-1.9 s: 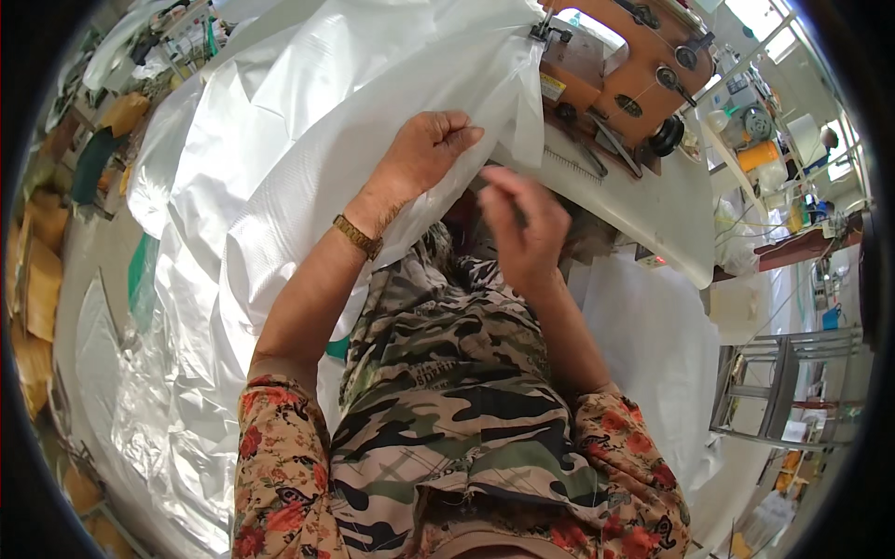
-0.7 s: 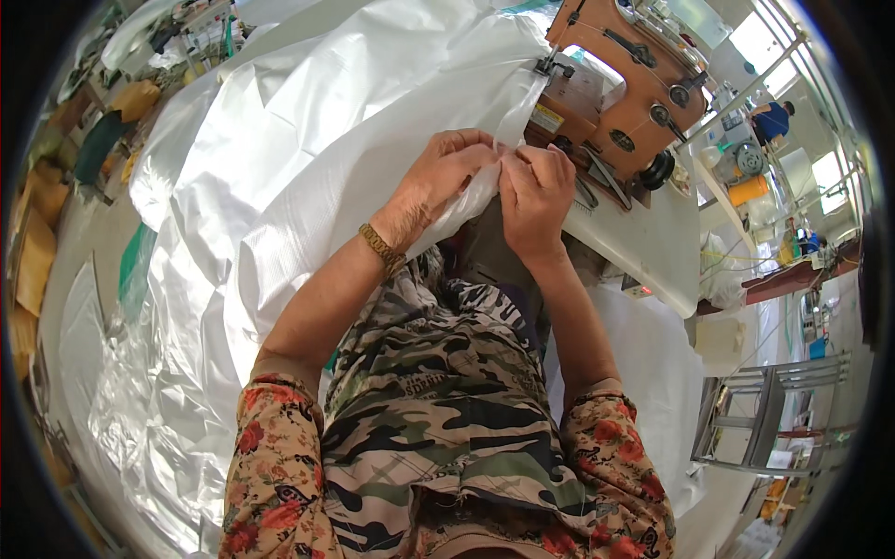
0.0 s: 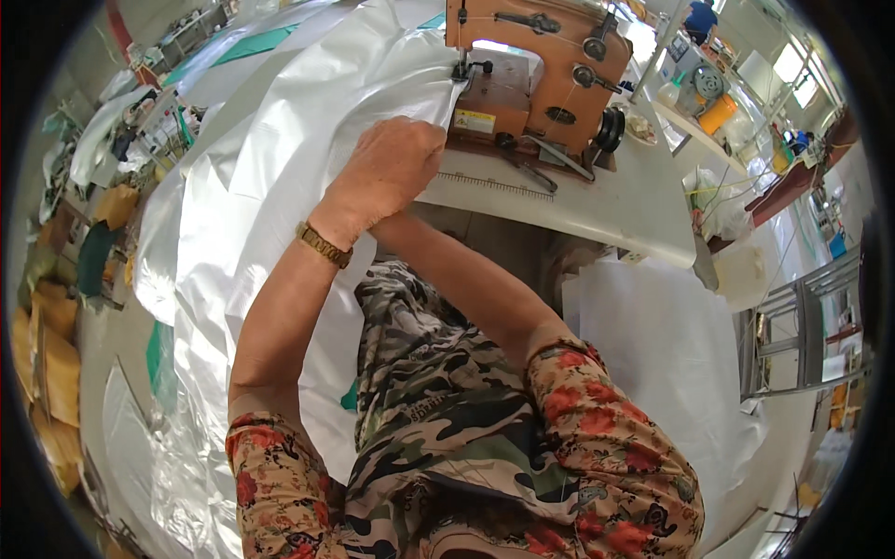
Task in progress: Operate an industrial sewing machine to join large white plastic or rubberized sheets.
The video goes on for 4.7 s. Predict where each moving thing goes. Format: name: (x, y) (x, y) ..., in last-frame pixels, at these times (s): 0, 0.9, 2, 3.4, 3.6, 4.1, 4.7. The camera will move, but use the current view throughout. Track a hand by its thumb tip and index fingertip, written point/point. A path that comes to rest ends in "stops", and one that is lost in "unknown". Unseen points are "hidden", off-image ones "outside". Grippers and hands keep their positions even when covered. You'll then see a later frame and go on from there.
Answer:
large white plastic sheet: (266, 210) (281, 268) (296, 256) (289, 190) (291, 184) (279, 198) (283, 200)
left hand: (432, 148)/(418, 151) (425, 210)/(421, 218) (416, 212)/(416, 191) (429, 203)/(435, 190) (427, 174)/(434, 164) (441, 118)/(442, 110) (429, 153)/(433, 151)
right hand: (334, 196)/(331, 179) (437, 196)/(428, 187) (427, 181)/(424, 174) (437, 134)/(442, 146) (436, 133)/(435, 145) (468, 129)/(467, 109) (458, 125)/(452, 106)

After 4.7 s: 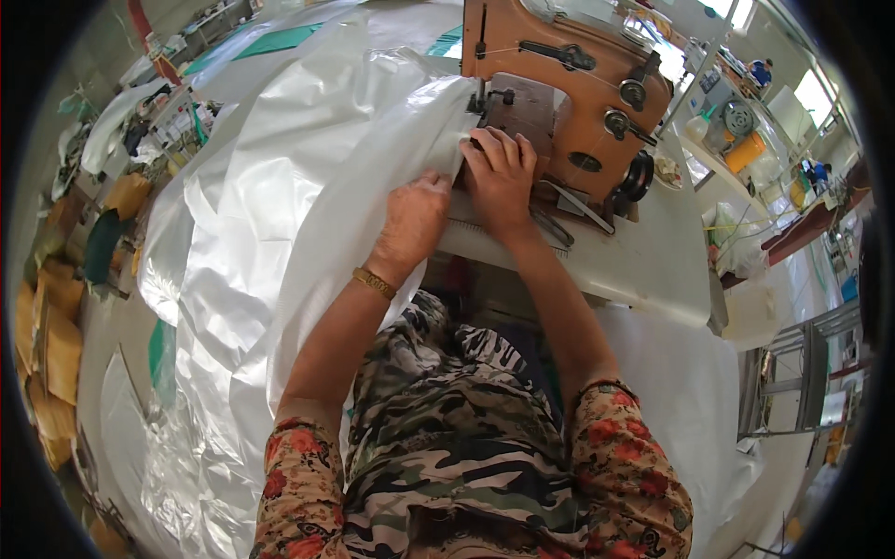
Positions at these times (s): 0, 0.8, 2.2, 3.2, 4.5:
large white plastic sheet: (280, 238) (288, 234) (285, 232) (316, 213) (315, 245)
left hand: (438, 194)/(442, 191) (449, 171)/(450, 168) (463, 149)/(464, 145) (340, 124)/(310, 96) (287, 158)/(279, 155)
right hand: (472, 164)/(466, 143) (470, 165)/(468, 143) (471, 166)/(474, 141) (471, 163)/(474, 138) outside

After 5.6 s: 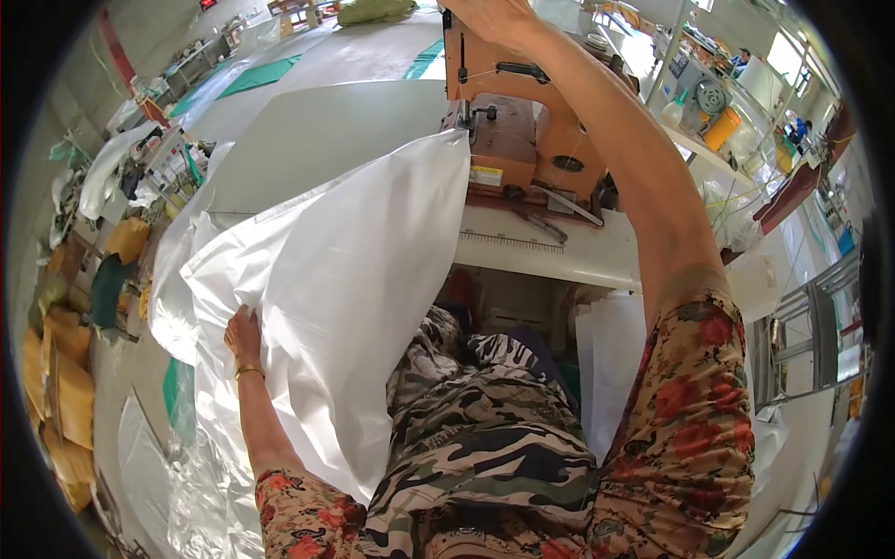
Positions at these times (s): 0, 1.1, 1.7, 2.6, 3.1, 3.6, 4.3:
large white plastic sheet: (301, 307) (299, 306) (276, 299) (250, 329) (301, 326) (295, 357) (294, 354)
left hand: (251, 309)/(244, 306) (353, 426)/(349, 399) (299, 443)/(267, 444) (65, 339)/(47, 362) (374, 310)/(372, 298) (374, 351)/(349, 328) (347, 361)/(343, 366)
right hand: outside/(448, 1) (414, 313)/(423, 302) (237, 375)/(215, 363) (431, 359)/(416, 357) (450, 360)/(443, 366) (480, 317)/(481, 311) (416, 316)/(414, 322)

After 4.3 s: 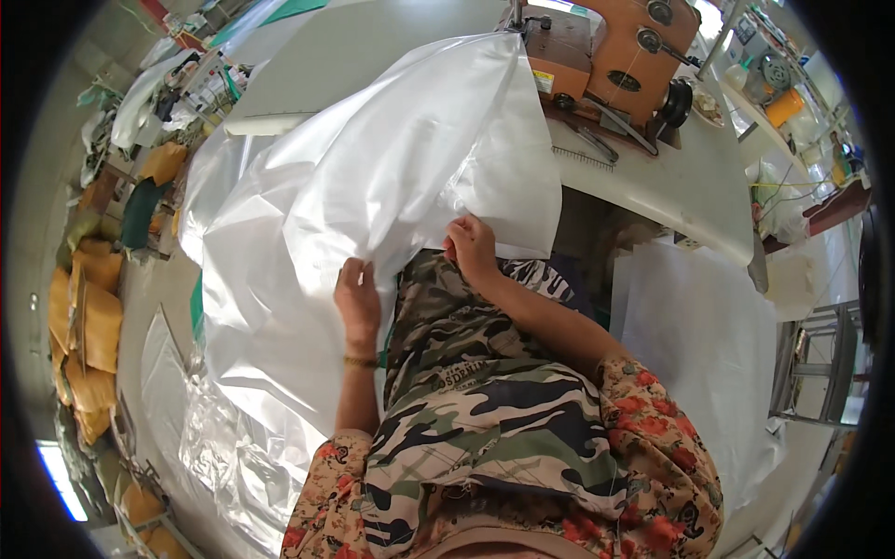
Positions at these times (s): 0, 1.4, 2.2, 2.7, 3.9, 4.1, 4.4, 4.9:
large white plastic sheet: (315, 252) (363, 201) (347, 217) (337, 241) (344, 209) (354, 206) (370, 212) (363, 212)
left hand: (370, 263)/(365, 268) (344, 180)/(343, 191) (343, 150)/(343, 165) (456, 232)/(448, 239) (429, 215)/(429, 211) (453, 223)/(451, 221) (485, 234)/(482, 232) (468, 236)/(463, 237)
right hand: (449, 222)/(446, 229) (451, 188)/(447, 192) (426, 278)/(413, 281) (508, 245)/(510, 258) (452, 222)/(459, 207) (417, 259)/(408, 246) (549, 215)/(557, 208) (463, 300)/(485, 298)

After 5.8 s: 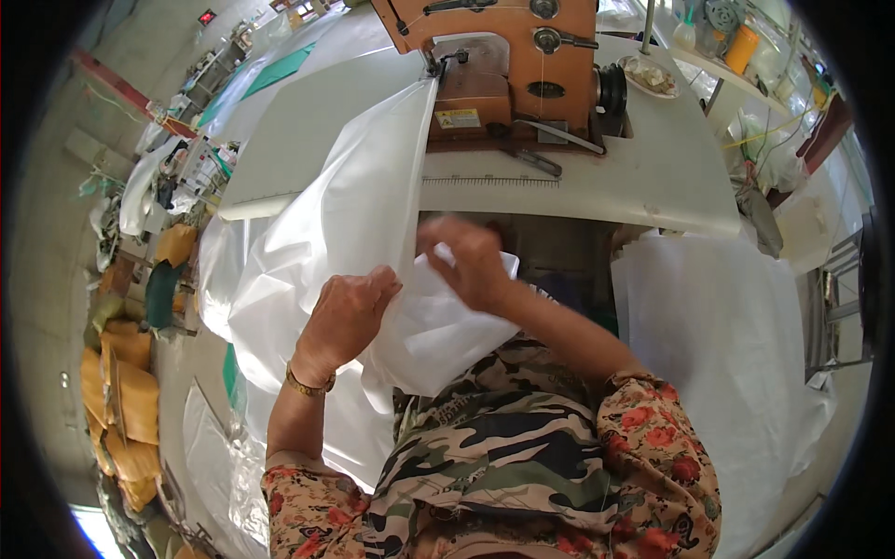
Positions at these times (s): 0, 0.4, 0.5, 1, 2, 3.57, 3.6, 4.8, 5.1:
large white plastic sheet: (310, 273) (342, 292) (347, 280) (362, 266) (370, 262) (380, 270) (379, 271) (314, 273) (312, 275)
left hand: (393, 281)/(382, 286) (396, 216)/(404, 218) (374, 139)/(381, 134) (382, 95)/(379, 98) (424, 83)/(423, 85) (428, 124)/(427, 121) (430, 124)/(428, 121) (427, 126)/(426, 93) (428, 127)/(425, 103)
right hand: (430, 266)/(415, 248) (442, 189)/(436, 181) (443, 191)/(435, 182) (451, 195)/(441, 186) (457, 191)/(443, 186) (438, 215)/(426, 209) (437, 216)/(426, 211) (437, 218)/(429, 214) (440, 225)/(433, 220)

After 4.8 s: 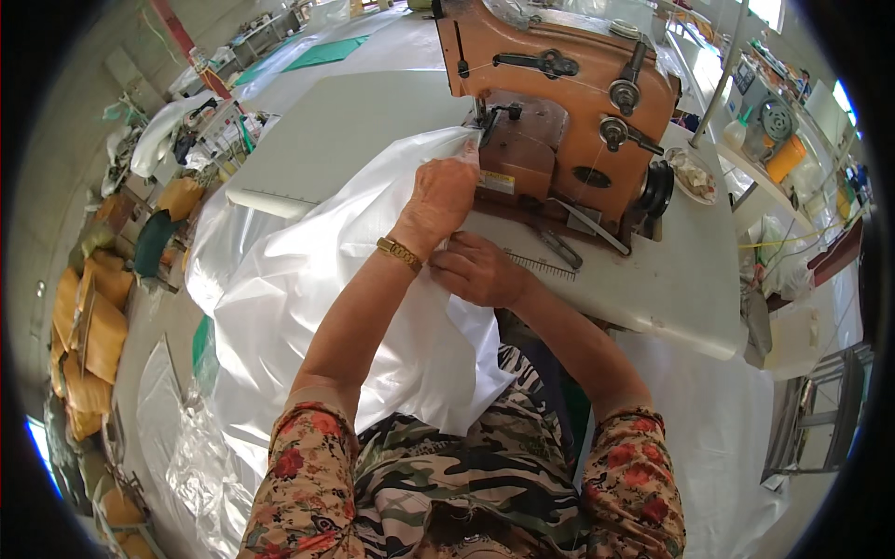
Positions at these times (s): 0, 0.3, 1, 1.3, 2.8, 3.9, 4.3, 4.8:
left hand: (459, 175)/(467, 139) (461, 177)/(464, 149) (462, 172)/(474, 151) (461, 173)/(476, 155) (460, 191)/(474, 160) (467, 173)/(473, 144) (468, 171)/(474, 139) (475, 173)/(477, 138)
right hand: (445, 278)/(438, 273) (446, 285)/(441, 280) (497, 139)/(494, 126) (492, 134)/(490, 129) (501, 161)/(488, 144) (487, 159)/(487, 140) stops

